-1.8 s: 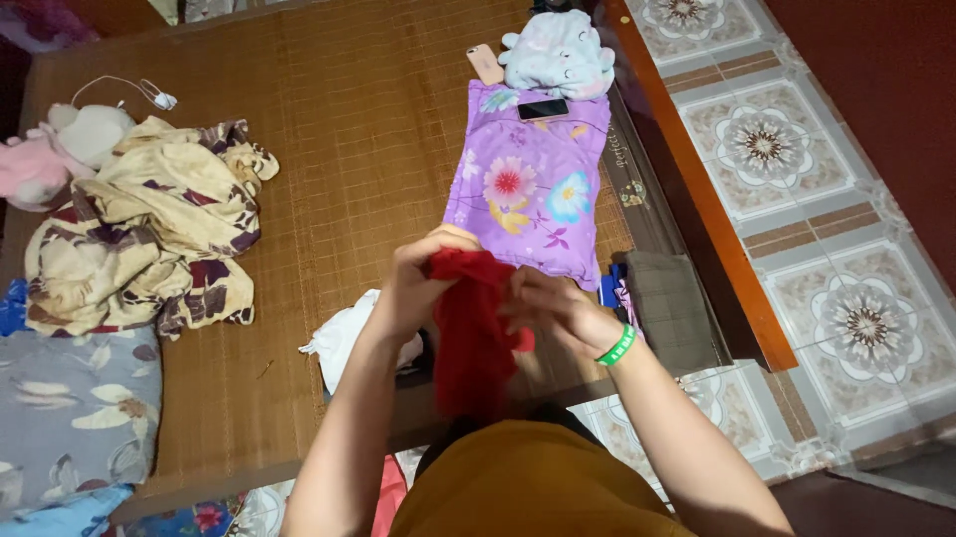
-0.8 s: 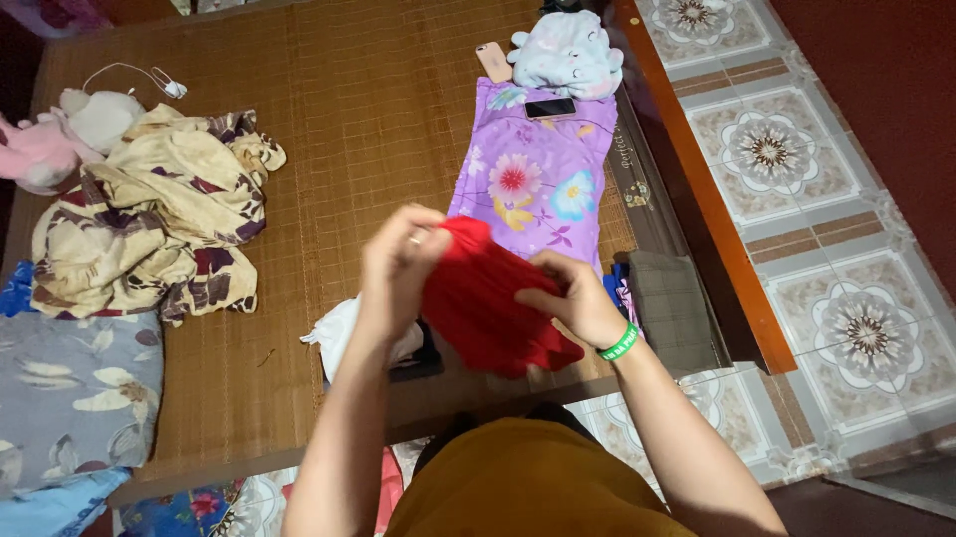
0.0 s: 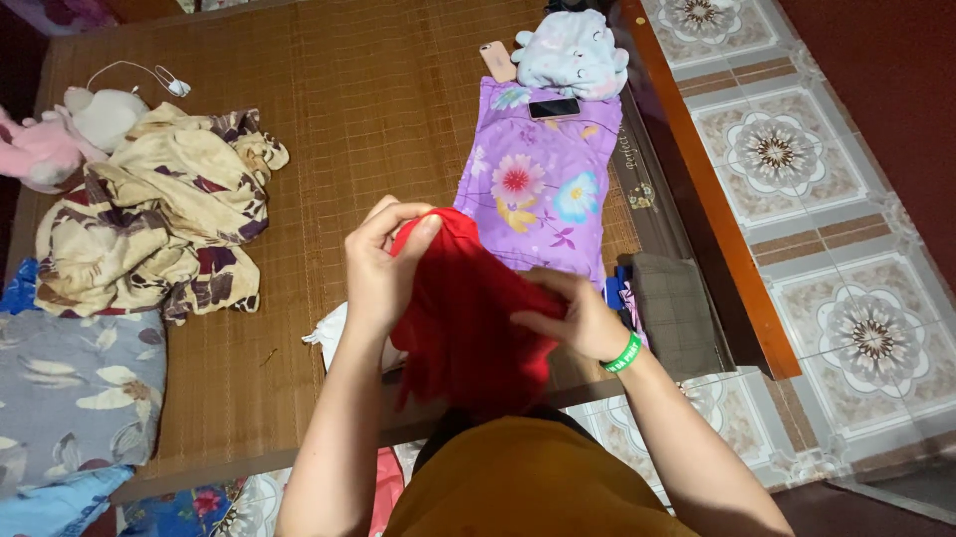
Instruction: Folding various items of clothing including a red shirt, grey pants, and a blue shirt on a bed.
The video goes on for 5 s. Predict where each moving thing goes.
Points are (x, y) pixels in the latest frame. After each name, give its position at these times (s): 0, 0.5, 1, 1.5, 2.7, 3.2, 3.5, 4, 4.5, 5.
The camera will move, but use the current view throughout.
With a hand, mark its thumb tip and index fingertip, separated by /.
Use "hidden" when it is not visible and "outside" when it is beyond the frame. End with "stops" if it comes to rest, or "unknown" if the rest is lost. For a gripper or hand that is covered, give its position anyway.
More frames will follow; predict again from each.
red shirt: (471, 321) (447, 310) (493, 336) (493, 312) (494, 354) (524, 323) (520, 318) (496, 323) (505, 342) (514, 315)
left hand: (439, 223)/(435, 218) (350, 220)/(346, 214) (465, 257)/(460, 259) (504, 288)/(511, 274) (509, 303)/(524, 295) (446, 312)/(475, 318) (438, 306)/(459, 297) (493, 310)/(512, 312) (475, 308)/(481, 305) (467, 281)/(459, 277)
right hand: (523, 319)/(518, 285) (575, 306)/(578, 298) (504, 293)/(511, 277) (513, 299)/(511, 262) (534, 343)/(504, 305) (577, 235)/(525, 216) (600, 231)/(566, 201) (493, 380)/(447, 326) (548, 339)/(495, 293) (562, 249)/(547, 238)

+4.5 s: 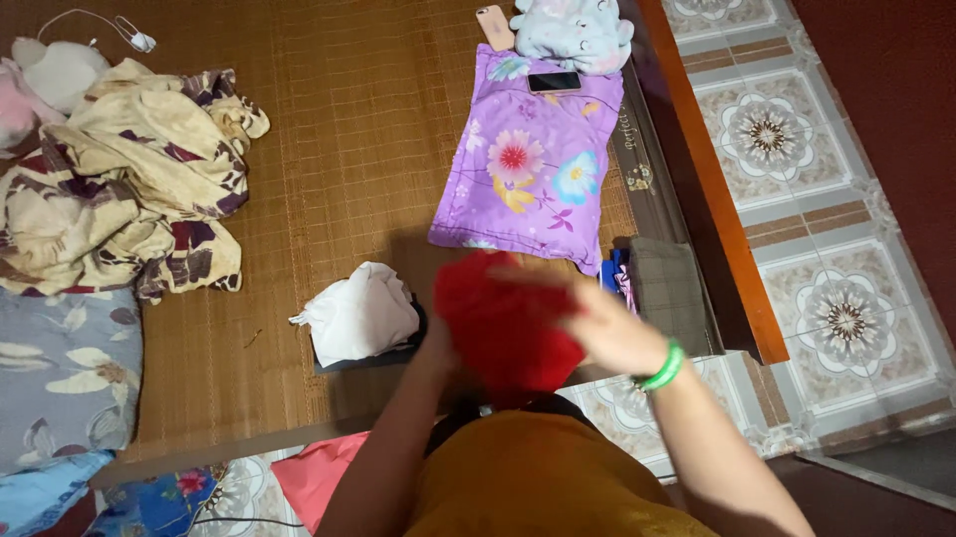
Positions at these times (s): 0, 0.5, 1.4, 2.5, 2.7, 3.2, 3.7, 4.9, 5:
red shirt: (505, 325) (508, 299) (497, 250) (485, 348) (484, 348) (481, 326) (485, 309) (388, 326) (375, 320)
left hand: (470, 289)/(476, 285) (459, 259)/(449, 254) (443, 229)/(444, 222) (455, 380)/(456, 360) (452, 380)/(457, 361) (444, 295)/(431, 289) (434, 276)/(419, 276) (381, 297)/(359, 284) (395, 292)/(367, 277)
right hand: (557, 326)/(503, 278) (562, 230)/(546, 218) (539, 282)/(536, 270) (513, 375)/(500, 361) (520, 371)/(510, 360) (506, 283)/(515, 278) (500, 261)/(503, 270) (391, 304)/(390, 278) (409, 299)/(407, 271)

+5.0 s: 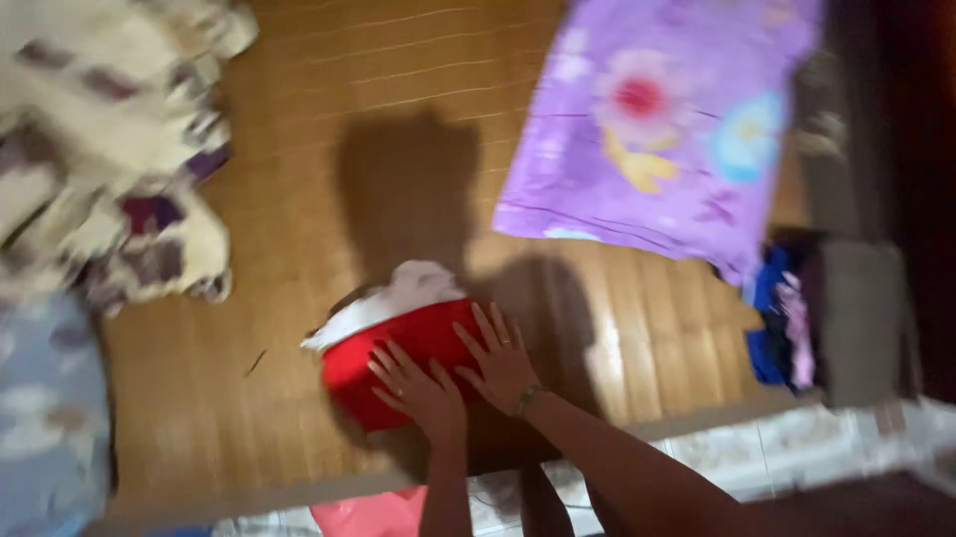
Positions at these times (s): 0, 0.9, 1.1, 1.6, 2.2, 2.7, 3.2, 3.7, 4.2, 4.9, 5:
red shirt: (403, 355) (381, 352) stops
grey-brown checked pants: (860, 321) (813, 322) (860, 368) (868, 455) (777, 432) (762, 464) (770, 491) (773, 502) (777, 514) outside (801, 505)
left hand: (441, 363)/(397, 342) (641, 416)/(641, 387) (708, 399)/(689, 372) (762, 404)/(743, 342) outside outside/(908, 486) (750, 459)/(723, 405) outside (798, 486)/(871, 449) (808, 531)/(868, 488) outside
right hand: (462, 372)/(460, 325) (900, 359)/(901, 359) outside outside (949, 468)/(871, 429) (925, 522)/(889, 485) outside outside outside outside outside

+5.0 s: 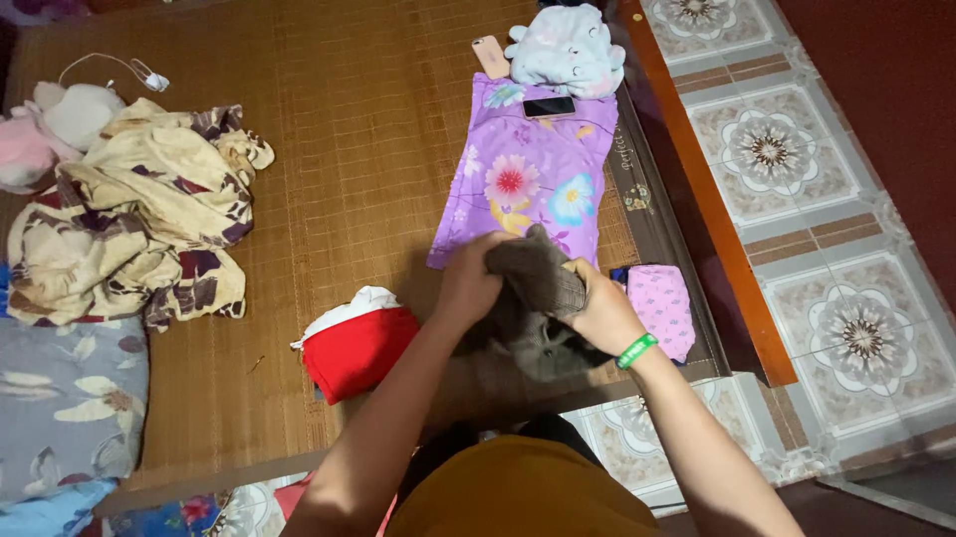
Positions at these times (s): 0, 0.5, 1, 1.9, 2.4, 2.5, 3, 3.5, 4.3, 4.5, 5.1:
grey-brown checked pants: (538, 306) (547, 311) (518, 294) (537, 285) (533, 287) (537, 287) (536, 290) (516, 293) (506, 297) (512, 287) (488, 294)
left hand: (491, 269)/(512, 239) (541, 299)/(516, 242) (492, 259)/(499, 245) (524, 285)/(520, 254) (510, 283)/(507, 261) (523, 292)/(509, 259) (515, 290)/(514, 273) (485, 283)/(479, 265) (489, 286)/(483, 263) (510, 305)/(487, 271) (477, 295)/(471, 276)
right hand: (549, 315)/(556, 279) (577, 271)/(565, 267) (557, 315)/(555, 266) (562, 281)/(566, 270) (540, 297)/(545, 285) (560, 280)/(561, 273) (537, 307)/(540, 289) (521, 318)/(513, 286) (508, 314)/(517, 284) (527, 285)/(530, 288) (497, 300)/(500, 278)

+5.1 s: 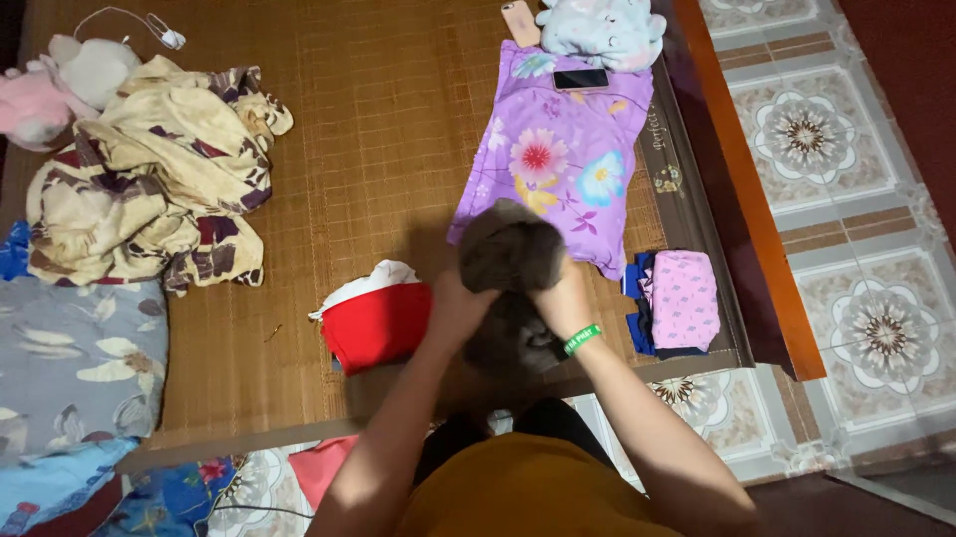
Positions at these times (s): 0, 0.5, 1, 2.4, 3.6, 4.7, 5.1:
grey-brown checked pants: (511, 280) (521, 278) (532, 283) (517, 298) (553, 246) (580, 295) (543, 305)
left hand: (500, 281)/(494, 262) (494, 266)/(483, 246) (523, 308)/(515, 274) (436, 251)/(433, 243) (573, 237)/(575, 207) (515, 259)/(527, 249) (554, 254)/(569, 257)
right hand: (520, 287)/(524, 264) (521, 298)/(524, 269) (556, 269)/(558, 239) (650, 272)/(683, 255) (538, 297)/(542, 258) (661, 262)/(670, 265) (571, 316)/(590, 215)

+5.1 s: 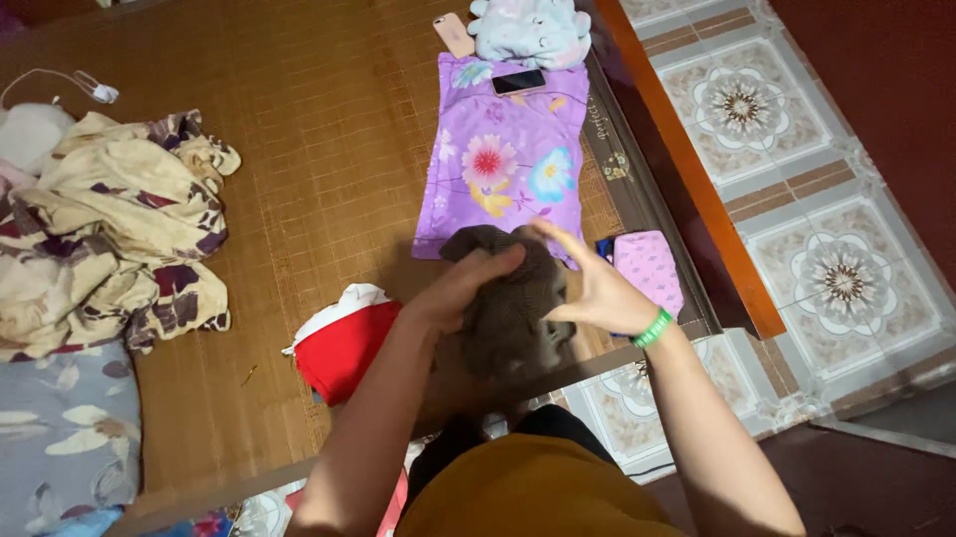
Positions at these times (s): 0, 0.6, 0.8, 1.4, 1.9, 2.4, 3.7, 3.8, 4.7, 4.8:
grey-brown checked pants: (511, 306) (507, 297) (516, 293) (532, 304) (517, 303) (522, 307) (514, 294) (520, 295) (523, 300) (516, 296)
left hand: (514, 254)/(530, 254) (483, 265)/(472, 249) (512, 277)/(498, 257) (527, 295)/(506, 283) (483, 275)/(474, 257) (510, 306)/(481, 284) (512, 276)/(509, 259) (528, 289)/(519, 256) (522, 298)/(500, 267) (504, 290)/(489, 271)
right hand: (539, 312)/(542, 212) (521, 286)/(520, 259) (528, 271)/(544, 245) (538, 293)/(534, 260) (525, 300)/(513, 283) (547, 271)/(537, 256) (531, 278)/(538, 252) (536, 259)/(538, 244) (540, 270)/(530, 256) (533, 281)/(521, 267)

